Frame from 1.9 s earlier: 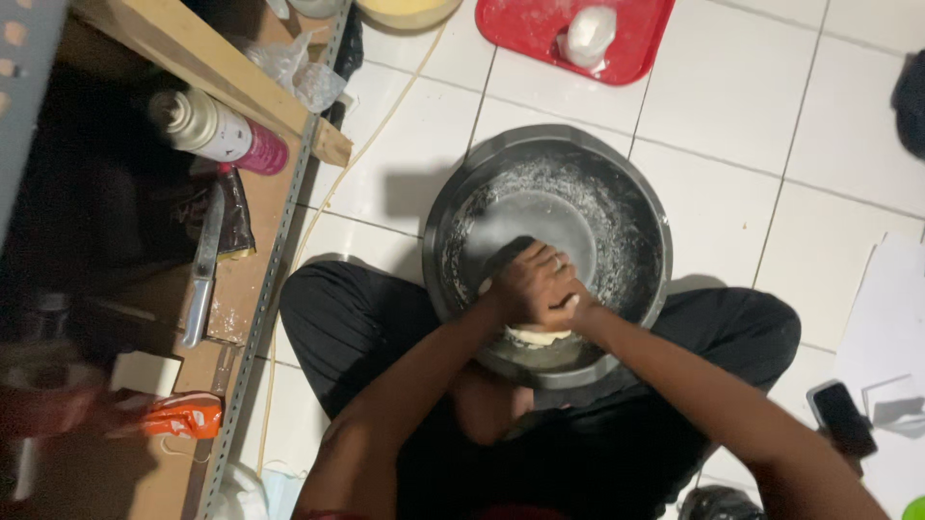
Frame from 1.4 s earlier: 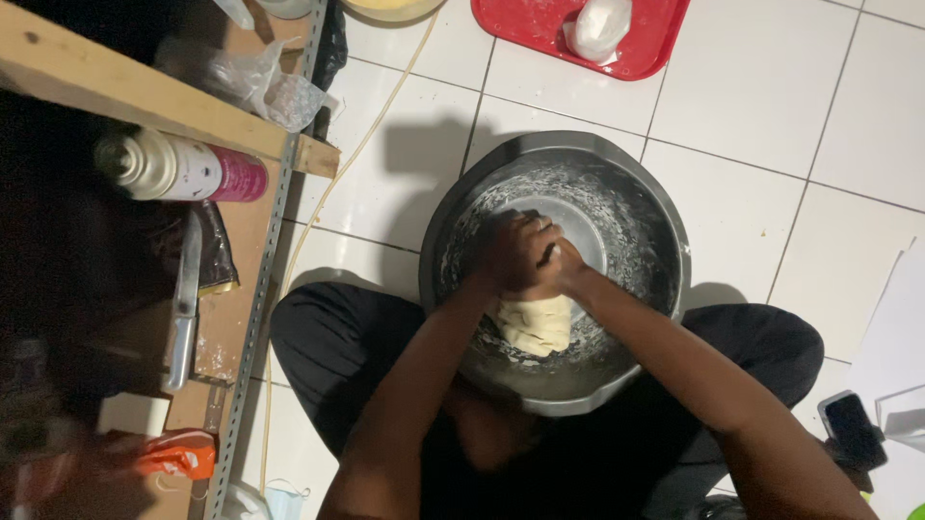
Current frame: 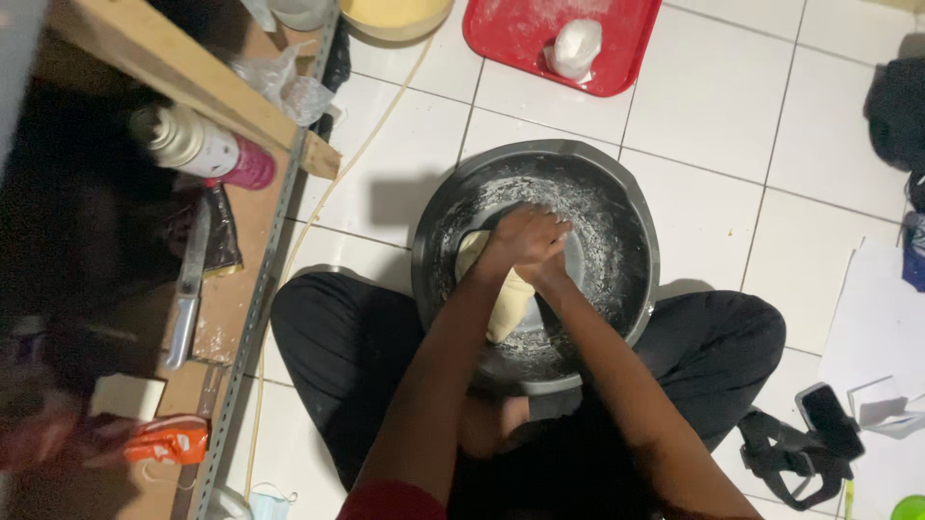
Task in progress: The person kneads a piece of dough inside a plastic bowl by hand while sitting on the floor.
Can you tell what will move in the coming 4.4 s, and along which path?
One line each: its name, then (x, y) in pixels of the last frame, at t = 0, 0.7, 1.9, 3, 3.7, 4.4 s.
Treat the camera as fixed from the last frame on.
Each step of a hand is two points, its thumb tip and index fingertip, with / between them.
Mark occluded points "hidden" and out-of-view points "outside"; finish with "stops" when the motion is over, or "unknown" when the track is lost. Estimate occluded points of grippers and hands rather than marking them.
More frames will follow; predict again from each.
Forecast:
pale dough lump: (500, 283) (492, 310) (507, 283) (506, 288) (507, 289) (500, 293)
left hand: (564, 240)/(564, 229) (510, 265)/(503, 266) (503, 283)/(498, 276) (508, 283)/(510, 283) (488, 276)/(508, 264) (484, 257)/(480, 242)
right hand: (491, 271)/(501, 236) (501, 306)/(516, 264) (520, 242)/(520, 241) (515, 245)/(517, 246) (518, 245)/(516, 241) (507, 277)/(517, 241)

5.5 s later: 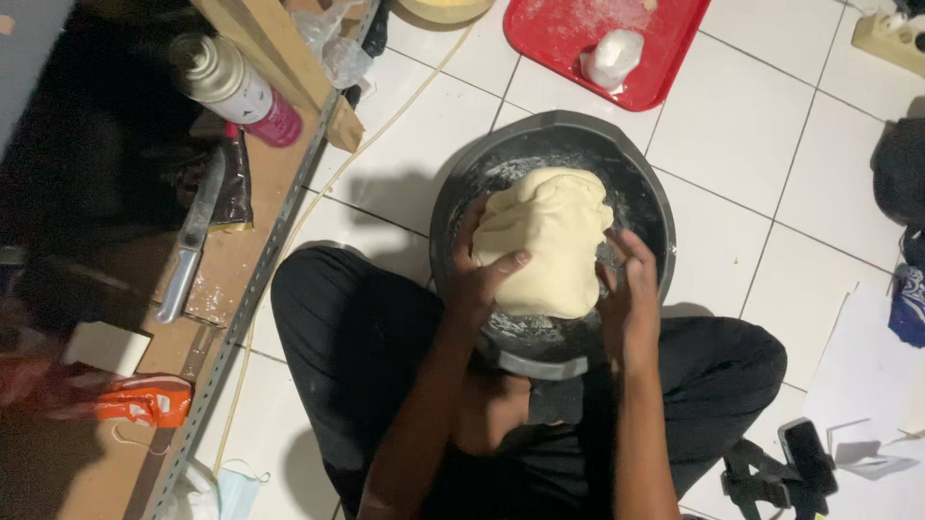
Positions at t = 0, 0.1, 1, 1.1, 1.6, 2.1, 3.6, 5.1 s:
pale dough lump: (543, 243) (551, 247) (594, 288) (586, 264) (543, 228) (538, 221) (536, 280) (529, 309)
left hand: (520, 256)/(488, 199) (532, 260)/(502, 201) (611, 335)/(573, 249) (588, 304)/(568, 237) (541, 259)/(548, 201) (540, 201)/(523, 192) (544, 249)/(520, 263) (532, 271)/(520, 277)
right hand: (639, 258)/(628, 231) (631, 279)/(612, 246) (666, 270)/(664, 234) (697, 264)/(657, 222) (538, 272)/(564, 190) (538, 206)/(547, 195) (545, 260)/(566, 280) (532, 284)/(539, 275)

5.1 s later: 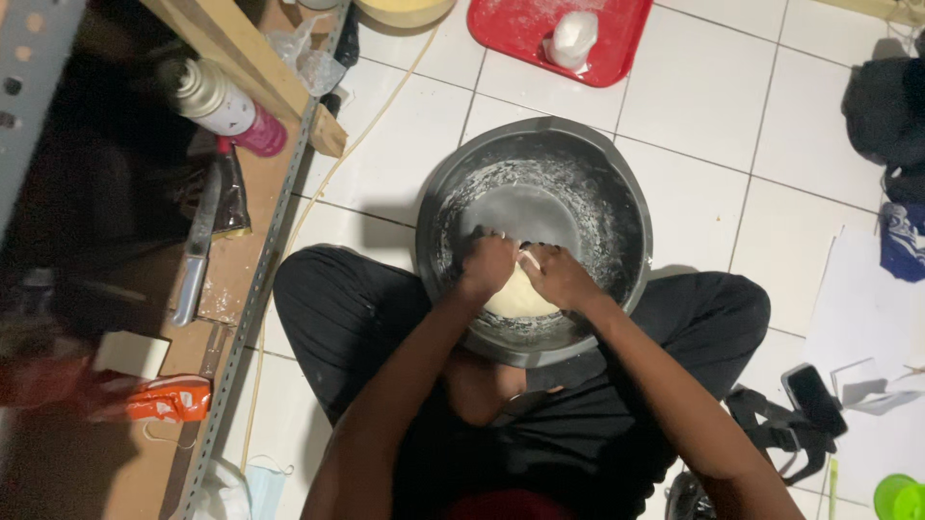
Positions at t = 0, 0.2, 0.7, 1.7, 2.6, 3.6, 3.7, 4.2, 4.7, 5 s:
pale dough lump: (519, 286) (518, 295) (518, 284) (512, 224) (512, 209) (525, 281) (527, 293) (520, 285) (531, 282) (528, 282)
left hand: (518, 250)/(508, 258) (515, 267)/(500, 271) (517, 238)/(503, 258) (504, 189)/(500, 196) (496, 164)/(496, 174) (525, 327)/(521, 274) (533, 358)/(527, 312) (530, 327)/(515, 314) (502, 303)/(531, 291) (508, 289)/(529, 284)
right hand: (515, 259)/(524, 252) (516, 265)/(528, 272) (519, 251)/(529, 262) (512, 197)/(515, 197) (524, 177)/(526, 189) (530, 315)/(527, 272) (537, 334)/(533, 305) (537, 281)/(546, 295) (578, 268)/(555, 276) (550, 303)/(555, 305)

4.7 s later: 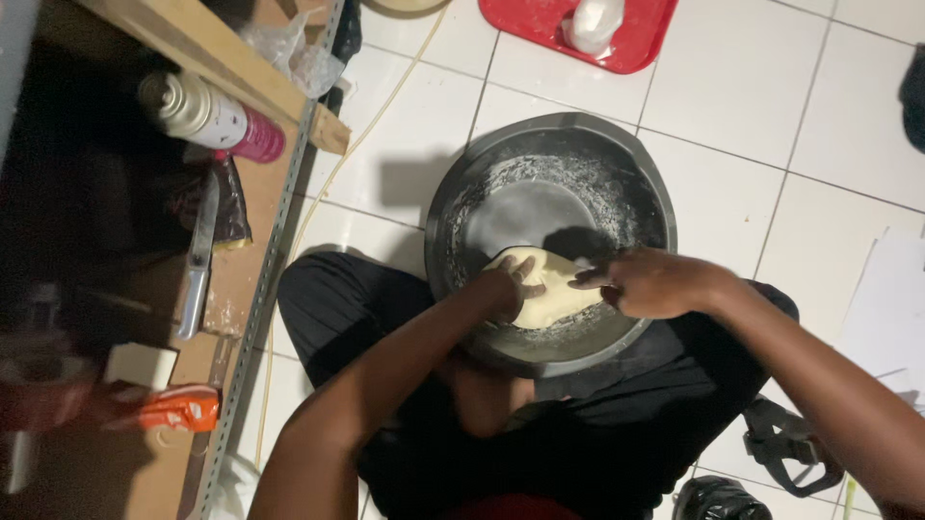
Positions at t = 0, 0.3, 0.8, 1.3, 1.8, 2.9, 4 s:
left hand: (514, 303)/(544, 290) (520, 290)/(542, 283) (527, 292)/(515, 300) (530, 299)/(518, 305) (517, 284)/(516, 282) (539, 304)/(528, 315) (540, 329)/(530, 334)
right hand: (595, 287)/(570, 289) (563, 315)/(569, 314) (562, 320)/(558, 312) (586, 256)/(585, 266) (556, 279)/(565, 292) (563, 292)/(568, 291) (577, 311)/(572, 311)

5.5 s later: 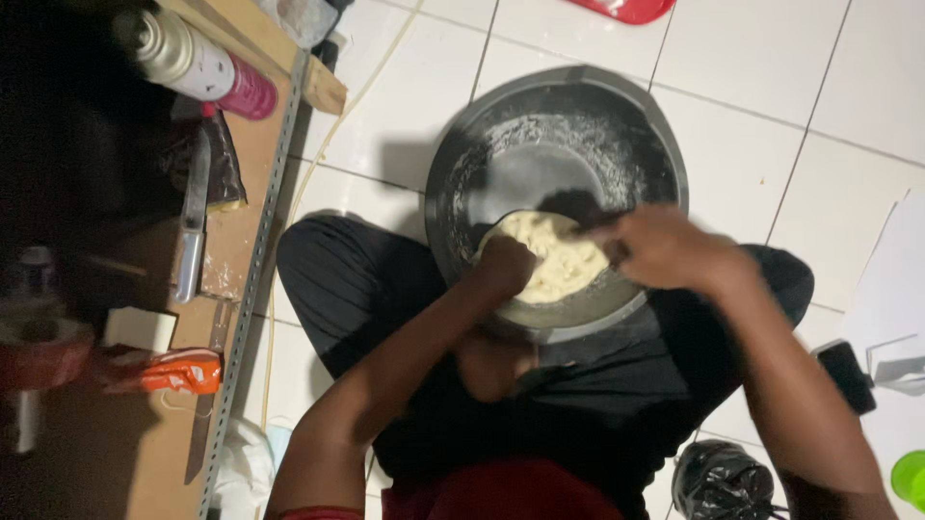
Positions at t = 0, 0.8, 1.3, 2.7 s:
pale dough lump: (543, 257) (542, 258) (539, 262) (533, 179)
left hand: (543, 262)/(526, 268) (514, 256)/(512, 246) (522, 243)/(518, 210) (576, 145)/(572, 107)
right hand: (610, 276)/(578, 267) (574, 217)/(565, 207) (529, 259)/(545, 225) (550, 163)/(552, 142)

